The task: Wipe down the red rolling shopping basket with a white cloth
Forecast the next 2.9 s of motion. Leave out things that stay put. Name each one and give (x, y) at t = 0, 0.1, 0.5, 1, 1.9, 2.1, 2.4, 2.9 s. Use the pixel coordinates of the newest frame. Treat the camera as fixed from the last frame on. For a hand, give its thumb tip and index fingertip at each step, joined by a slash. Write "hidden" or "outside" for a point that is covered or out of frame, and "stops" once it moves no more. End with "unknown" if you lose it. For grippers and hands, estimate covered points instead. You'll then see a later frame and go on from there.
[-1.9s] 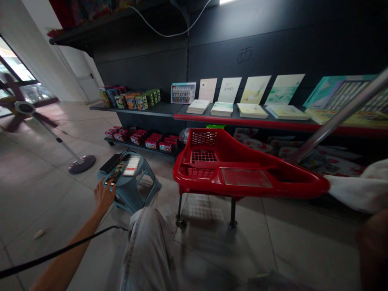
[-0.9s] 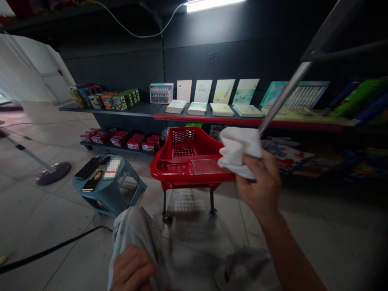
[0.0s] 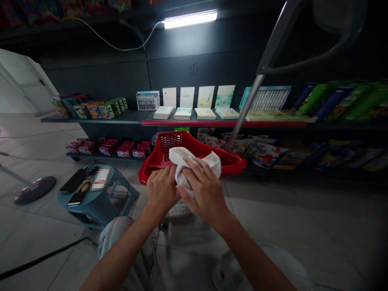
red rolling shopping basket: (185, 154) (184, 153) (184, 160) (183, 163) (188, 163) (186, 162) (187, 162) (187, 165)
white cloth: (193, 165) (192, 164) (218, 153) (218, 167) (227, 172) (237, 180) (240, 172) (246, 180)
left hand: (185, 177)/(180, 165) (184, 176)/(178, 165) (180, 175)/(177, 162) (165, 175)/(170, 164) (153, 157)/(160, 152) (151, 155)/(158, 152) (152, 155)/(159, 154) (153, 161)/(158, 160)
right hand: (182, 182)/(179, 168) (185, 179)/(177, 169) (225, 163)/(216, 157) (230, 178)/(220, 170) (233, 189)/(230, 180) (229, 192)/(233, 184) (229, 186)/(232, 181) (235, 194)/(239, 188)

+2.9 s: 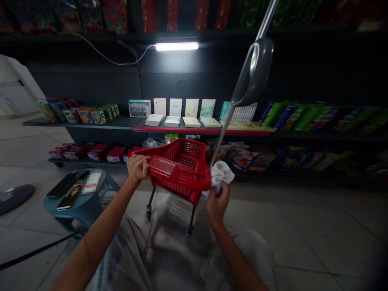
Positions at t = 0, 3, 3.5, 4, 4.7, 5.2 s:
white cloth: (221, 175) (171, 179) (180, 183) (188, 187) (188, 169) (196, 168)
left hand: (147, 161)/(151, 161) (160, 164)/(159, 167) stops
right hand: (213, 186)/(216, 182) (175, 176)/(178, 175) unknown

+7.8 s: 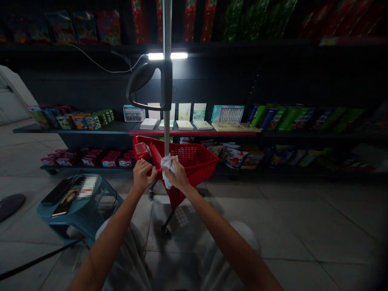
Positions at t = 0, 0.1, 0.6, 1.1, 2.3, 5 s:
red rolling shopping basket: (179, 167) (178, 166) (173, 165) (170, 163) (170, 159) (171, 158)
white cloth: (168, 169) (169, 169) (188, 167) (199, 167) (176, 161) (187, 157)
left hand: (155, 167)/(153, 175) (152, 166)/(151, 172) (137, 161)/(140, 162) (132, 158)/(127, 153) (153, 171)/(149, 166) unknown
right hand: (166, 166)/(166, 162) (167, 168)/(166, 165) (188, 167)/(188, 161) (199, 165)/(200, 160) (177, 162)/(175, 156) (186, 158)/(185, 154)

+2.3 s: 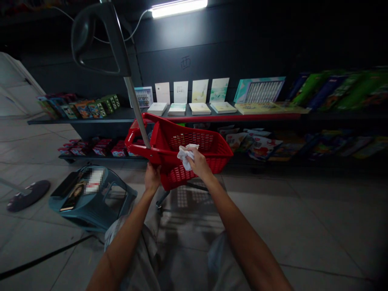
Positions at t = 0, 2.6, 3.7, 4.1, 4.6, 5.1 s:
white cloth: (187, 155) (200, 150) (207, 149) (202, 151) (181, 152) (204, 156)
right hand: (188, 157)/(186, 149) (199, 151)/(199, 146) (209, 152)/(207, 150) (204, 156)/(202, 153) (185, 159)/(182, 153) (206, 160)/(204, 156)

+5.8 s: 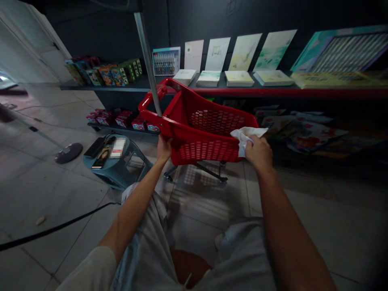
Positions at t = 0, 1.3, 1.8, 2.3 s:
white cloth: (246, 138) (232, 135) (195, 129) (237, 130)
right hand: (247, 142)/(245, 138) (236, 143)/(231, 137) (202, 140)/(196, 129) (239, 136)/(242, 129)

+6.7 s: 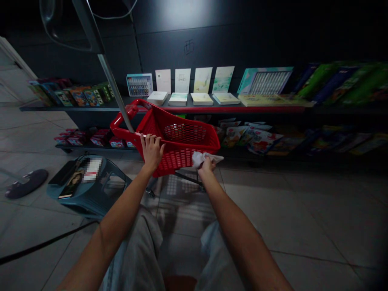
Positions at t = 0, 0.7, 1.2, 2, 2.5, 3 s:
white cloth: hidden (170, 141) (208, 143) (179, 141) (207, 150) (209, 161)
left hand: (164, 144)/(162, 139) (162, 147)/(161, 139) (163, 146)/(161, 139) (162, 146)/(160, 141) (159, 149)/(157, 141) (160, 151)/(153, 137)

